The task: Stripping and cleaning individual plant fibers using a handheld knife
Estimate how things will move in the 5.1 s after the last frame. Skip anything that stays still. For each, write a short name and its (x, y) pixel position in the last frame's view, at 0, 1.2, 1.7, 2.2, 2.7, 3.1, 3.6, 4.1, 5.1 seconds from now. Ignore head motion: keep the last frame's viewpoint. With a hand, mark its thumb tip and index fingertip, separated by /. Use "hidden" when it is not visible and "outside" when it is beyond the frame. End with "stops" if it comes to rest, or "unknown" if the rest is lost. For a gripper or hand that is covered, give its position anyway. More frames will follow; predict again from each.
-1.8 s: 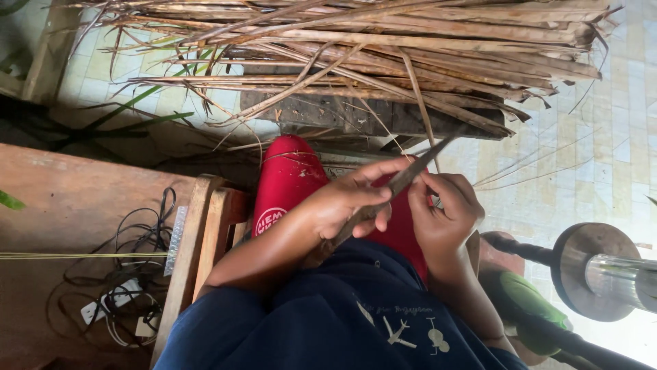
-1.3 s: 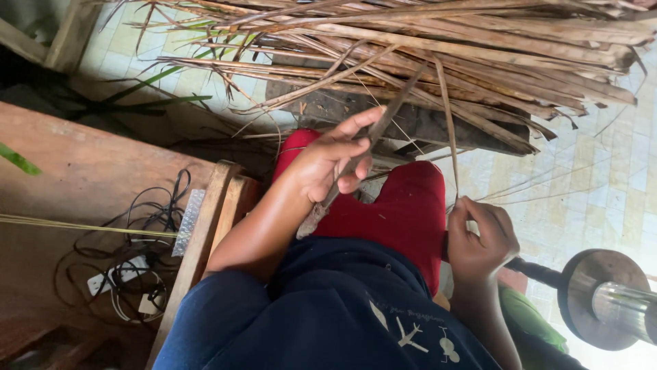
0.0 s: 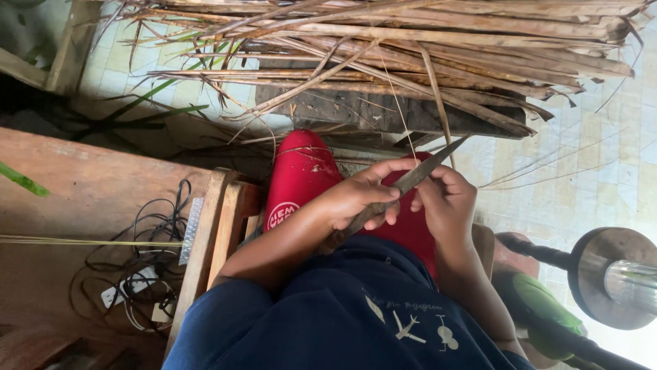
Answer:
long dark knife: (395, 190) (309, 123) (403, 198) (394, 193) (340, 147) (323, 148) (395, 192) (392, 194) (393, 197)
thin pale plant fiber strand: (408, 136) hidden (422, 144) (409, 146) (393, 137) (402, 144) (412, 153) (413, 152) (397, 148)
left hand: (396, 194)/(417, 161) (318, 111)/(320, 87) (407, 199)/(428, 165) (399, 190)/(420, 161) (342, 141)/(353, 107) (326, 142)/(329, 104) (395, 194)/(416, 164) stops
right hand: (419, 174)/(420, 177) (484, 215)/(480, 206) (430, 178)/(431, 175) (429, 177)/(431, 177) (463, 188)/(463, 187) (502, 181)/(502, 180) (426, 188)/(424, 183) (422, 186)/(421, 182) (429, 179)/(422, 184)

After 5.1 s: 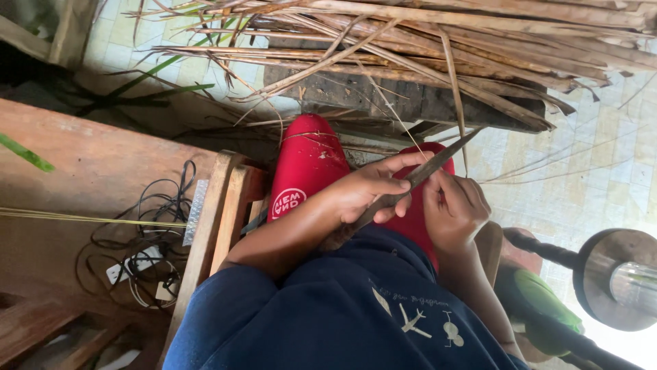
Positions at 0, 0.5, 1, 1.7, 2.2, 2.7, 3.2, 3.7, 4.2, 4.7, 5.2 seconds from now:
long dark knife: (403, 187) (319, 116) (390, 180) (401, 189) (396, 183) (398, 184) (332, 125) (291, 123) (385, 150) (384, 161) (383, 173)
thin pale plant fiber strand: (411, 137) (404, 129) (397, 122) (413, 124) (407, 126) (411, 121) (376, 110) (393, 116) (409, 121) (393, 120) (391, 119)
left hand: (408, 187)/(429, 154) (322, 115)/(324, 76) (394, 181)/(414, 150) (403, 195)/(430, 158) (399, 186)/(424, 152) (401, 187)/(427, 153) (333, 123)/(340, 80) (301, 120)/(281, 52) (389, 151)/(410, 120) (388, 159)/(411, 127) (391, 170)/(413, 139)
right hand: (442, 171)/(435, 175) (522, 172)/(523, 164) (416, 173)/(419, 170) (426, 173)/(428, 170) (426, 175)/(429, 174) (428, 174)/(430, 174) (457, 171)/(453, 171) (494, 157)/(502, 148) (433, 170)/(429, 166) (424, 165)/(418, 163) (422, 163)/(417, 162)

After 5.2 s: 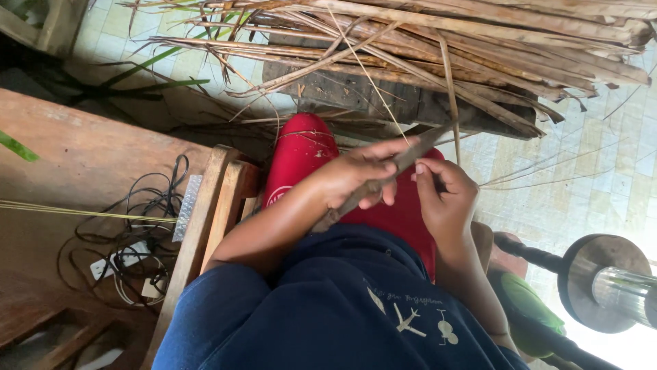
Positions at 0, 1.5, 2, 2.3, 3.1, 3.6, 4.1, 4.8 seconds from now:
long dark knife: (384, 173) (389, 182) (381, 177) (391, 184) (355, 110) (385, 152) (388, 167) (359, 135)
thin pale plant fiber strand: (394, 119) (389, 132) (393, 132) (399, 134) (376, 103) (402, 107) (404, 112) (381, 115)
left hand: (392, 169)/(414, 139) (392, 182)/(414, 153) (385, 175)/(409, 144) (392, 186)/(416, 157) (352, 112)/(364, 80) (391, 146)/(411, 117) (393, 163)/(415, 135) (356, 134)/(375, 102)
right hand: (423, 164)/(418, 162) (416, 176)/(415, 175) (416, 177)/(411, 176) (413, 176)/(409, 172) (423, 170)/(418, 166) (424, 158)/(419, 155) (421, 163)/(419, 161) (432, 177)/(428, 171)

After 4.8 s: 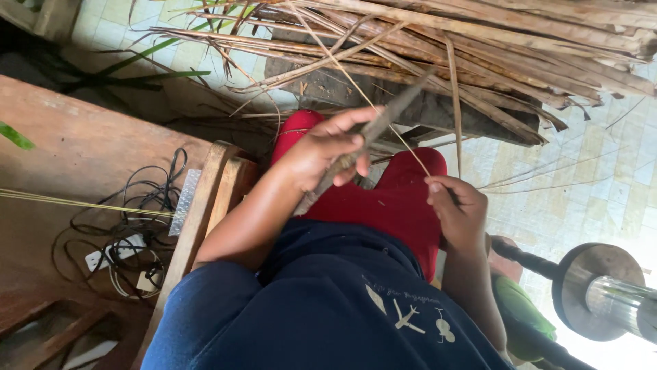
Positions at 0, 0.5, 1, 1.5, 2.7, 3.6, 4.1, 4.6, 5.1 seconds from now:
long dark knife: (360, 140) (269, 98) (392, 180) (388, 176) (395, 182) (388, 167) (337, 113) (391, 174) (374, 154)
thin pale plant fiber strand: (384, 119) (399, 122) (413, 126) (400, 125) (410, 117) (396, 105) (485, 102) (401, 113) (385, 116)
left hand: (358, 139)/(378, 106) (263, 84)/(258, 40) (396, 177)/(416, 147) (391, 173)/(414, 146) (397, 181)/(423, 154) (387, 167)/(409, 139) (338, 109)/(341, 66) (396, 174)/(421, 141) (374, 153)/(399, 121)
right hand: (432, 184)/(428, 177) (568, 196)/(569, 183) (419, 163)/(412, 164) (416, 169)/(411, 164) (418, 171)/(413, 170) (421, 176)/(414, 171) (454, 170)/(448, 161) (419, 170)/(418, 169) (424, 177)/(421, 169)

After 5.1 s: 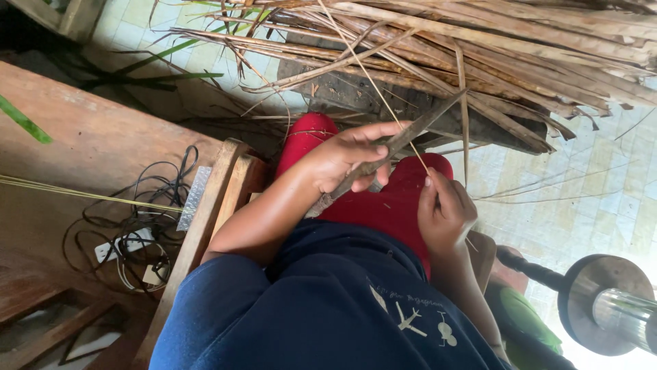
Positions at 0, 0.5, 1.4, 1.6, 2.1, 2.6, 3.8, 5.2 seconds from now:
long dark knife: (383, 154) (333, 113) (399, 168) (399, 166) (413, 171) (406, 176) (407, 177) (397, 170)
thin pale plant fiber strand: (395, 118) (371, 103) (416, 99) (410, 99) (441, 102) (433, 107) (433, 115) (409, 115)
left hand: (383, 153)/(408, 123) (331, 113)/(345, 78) (401, 168)/(426, 141) (401, 163)/(425, 138) (416, 171)/(442, 144) (413, 172)/(438, 146) (410, 175)/(436, 149) (401, 168)/(427, 141)
right hand: (432, 179)/(429, 171) (490, 190)/(483, 187) (431, 170)/(423, 162) (429, 169)/(421, 163) (442, 167)/(431, 172) (432, 168)/(421, 172) (435, 171)/(427, 171) (433, 176)/(430, 172)

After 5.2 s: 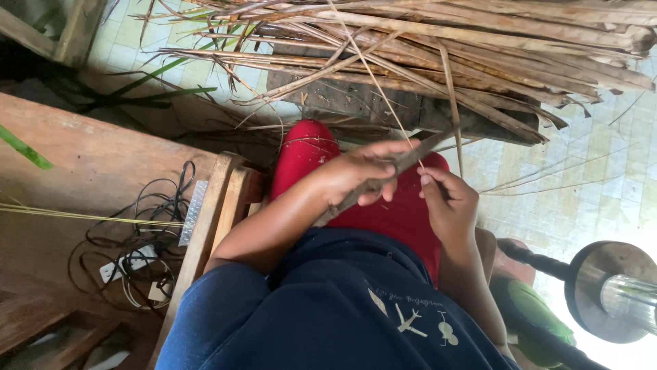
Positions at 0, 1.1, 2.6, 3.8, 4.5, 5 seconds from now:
long dark knife: (388, 173) (261, 91) (394, 159) (387, 176) (388, 176) (397, 188)
thin pale plant fiber strand: (396, 117) hidden (404, 125) (405, 136) (402, 133) (402, 129)
left hand: (391, 170)/(416, 142) (255, 74)/(240, 37) (392, 161)/(413, 131) (393, 172)/(415, 145) (394, 174)/(415, 145) (400, 188)/(423, 163)
right hand: (425, 176)/(422, 172) (573, 185)/(571, 184) (425, 186)/(420, 178) stops

